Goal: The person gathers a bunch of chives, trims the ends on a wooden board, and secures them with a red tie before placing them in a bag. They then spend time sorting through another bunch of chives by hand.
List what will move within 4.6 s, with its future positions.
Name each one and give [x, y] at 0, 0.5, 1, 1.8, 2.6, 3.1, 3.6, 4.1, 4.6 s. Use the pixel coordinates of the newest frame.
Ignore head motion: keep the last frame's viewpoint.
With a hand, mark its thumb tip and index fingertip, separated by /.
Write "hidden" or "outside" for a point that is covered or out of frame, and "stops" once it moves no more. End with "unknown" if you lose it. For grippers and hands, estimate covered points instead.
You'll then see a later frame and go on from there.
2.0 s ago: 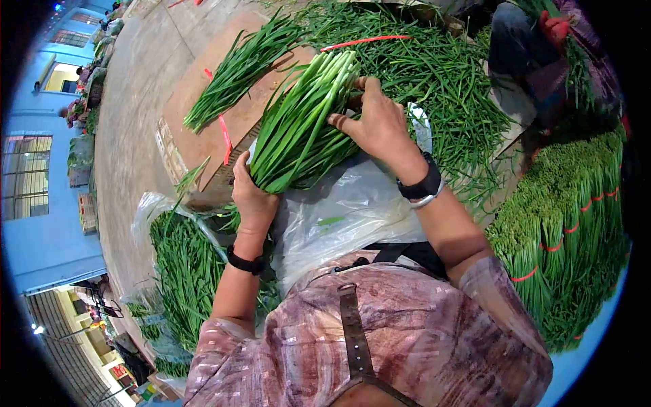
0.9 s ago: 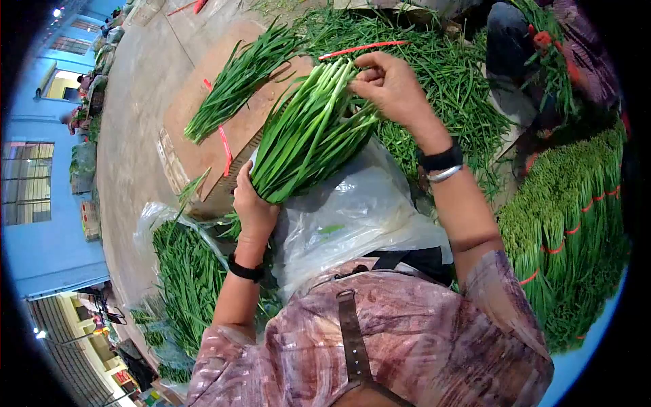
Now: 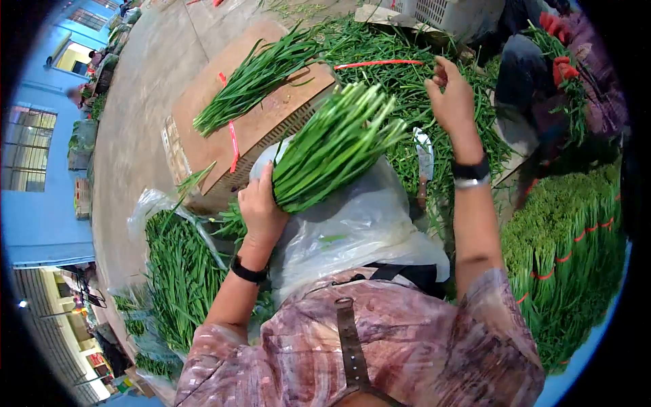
large bunch of green chives: [328, 151] [330, 171] [334, 177] [330, 179] [315, 176] [306, 172] [298, 179] [305, 176] [308, 184]
left hand: [285, 188]/[269, 161] [284, 186]/[263, 159] [286, 192]/[282, 168] [283, 191]/[279, 168] [270, 185]/[252, 161] [267, 190]/[257, 170] [263, 189]/[255, 175] [261, 190]/[255, 177] [257, 187]/[258, 176]
right hand: [423, 76]/[427, 60] [392, 230]/[387, 221] [410, 224]/[410, 225] [388, 194]/[392, 161] [359, 263]/[343, 239] [385, 164]/[389, 142] [363, 176]/[366, 172] [422, 136]/[418, 133] [357, 176]/[356, 168]

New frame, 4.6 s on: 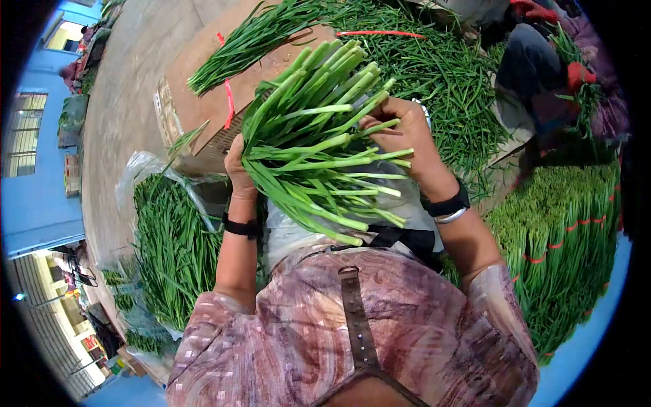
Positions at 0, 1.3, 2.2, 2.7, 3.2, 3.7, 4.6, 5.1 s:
large bunch of green chives: [308, 137] [287, 149] [295, 141] [265, 143] [278, 139] [276, 149] [293, 150] [292, 151]
left hand: [252, 142]/[255, 130] [234, 146]/[247, 142] [252, 143]/[250, 133] [225, 141]/[236, 120] [233, 139]/[247, 127] [231, 137]/[251, 124] [231, 138]/[250, 128] [256, 143]/[254, 133]
right hand: [362, 127]/[362, 120] [402, 129]/[403, 132] [449, 116]/[454, 102] [318, 160]/[314, 119] [331, 139]/[339, 122] [332, 173]/[324, 159] [345, 103]/[348, 84] [327, 89]/[313, 89]

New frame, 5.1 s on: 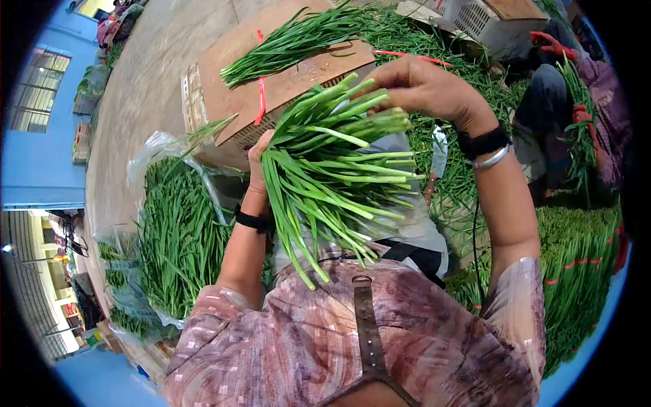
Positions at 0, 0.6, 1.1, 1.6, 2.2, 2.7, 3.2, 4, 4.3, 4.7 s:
large bunch of green chives: [325, 158] [323, 153] [332, 137] [402, 101] [382, 143] [379, 165] [372, 173] [369, 173] stops
left hand: [286, 144]/[286, 135] [288, 145]/[289, 133] [291, 138]/[287, 121] [340, 101]/[347, 85] [355, 197]/[359, 200] [351, 216]/[363, 205] [341, 234]/[349, 223] [340, 233]/[347, 224] [338, 235]/[346, 226] [331, 235]/[344, 225]
right hand: [377, 106]/[361, 103] [376, 101]/[373, 99] [460, 84]/[458, 93] [514, 153]/[511, 159] [511, 178]/[507, 182] [499, 173]/[495, 173] [407, 108]/[413, 98] [390, 104]/[394, 96] [379, 101]/[382, 96] [446, 71]/[452, 70]

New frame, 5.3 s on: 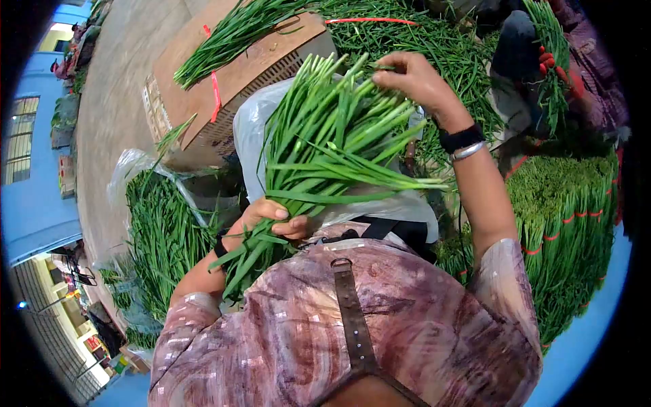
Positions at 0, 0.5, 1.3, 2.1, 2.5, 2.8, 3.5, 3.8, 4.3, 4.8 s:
large bunch of green chives: [323, 142] [307, 141] [301, 144] [298, 137] [296, 138] [295, 142] [296, 137] stops
left hand: [282, 212]/[302, 216] [281, 205]/[294, 217] [284, 208]/[302, 214] [269, 201]/[312, 197] [262, 203]/[296, 195] [266, 199]/[285, 203] [261, 200]/[297, 185] [259, 201]/[294, 190] [258, 200]/[291, 187] [264, 198]/[297, 188]
right hand: [373, 77]/[373, 67] [403, 49]/[404, 48] [358, 72]/[354, 62] [428, 79]/[421, 51] [370, 90]/[370, 74] [385, 124]/[377, 116] [338, 144]/[355, 141] [338, 106]/[349, 107] [380, 95]/[374, 104] [379, 63]/[382, 53]

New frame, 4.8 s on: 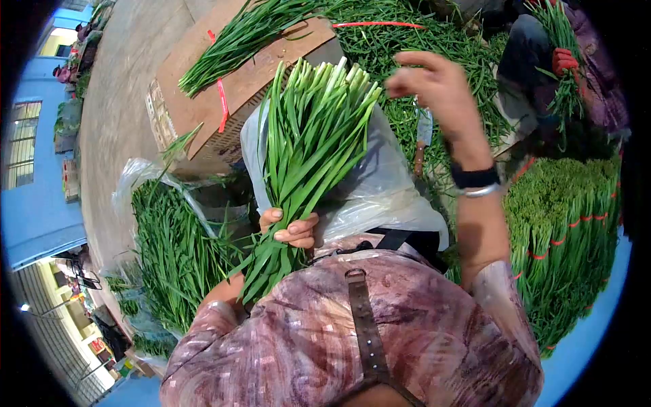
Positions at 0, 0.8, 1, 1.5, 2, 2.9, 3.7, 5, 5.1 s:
large bunch of green chives: [310, 148] [318, 148] [318, 148] [326, 152] [322, 150] [332, 155] [329, 155] [307, 172] [304, 170]
left hand: [280, 214]/[314, 204] [287, 221]/[314, 222] [291, 220]/[315, 222] [295, 225]/[320, 224] [293, 224]/[321, 215] [302, 223]/[322, 226] [303, 225]/[323, 226] [304, 232]/[326, 217] [306, 236]/[321, 227]
right hand: [398, 75]/[399, 63] [442, 61]/[441, 51] [464, 48]/[474, 28] [380, 106]/[401, 106] [356, 100]/[364, 94] [412, 165]/[416, 157] [380, 116]/[387, 109] [365, 203]/[308, 142] [324, 230]/[266, 188]

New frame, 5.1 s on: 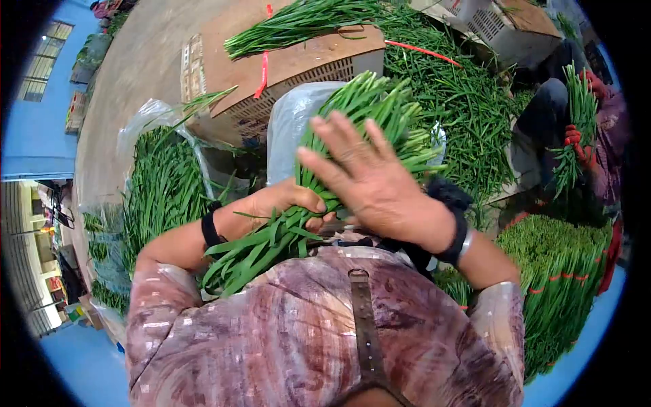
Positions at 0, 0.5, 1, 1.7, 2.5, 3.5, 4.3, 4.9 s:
large bunch of green chives: [341, 148] [267, 197] [479, 47] [295, 32] [277, 20] [276, 17] outside [314, 26]
left hand: [326, 208]/[339, 205] [281, 122]/[323, 168] [293, 28]/[358, 3] [269, 96]/[311, 86] [276, 53]/[299, 44] [292, 54]/[308, 49] [301, 63]/[304, 45] [287, 135]/[296, 104]
right hand: [341, 209]/[308, 148] [341, 154]/[317, 124] [511, 1]/outside outside/[276, 2] outside [288, 68]/[309, 40] [332, 16]/[337, 20] [456, 4]/[443, 1]

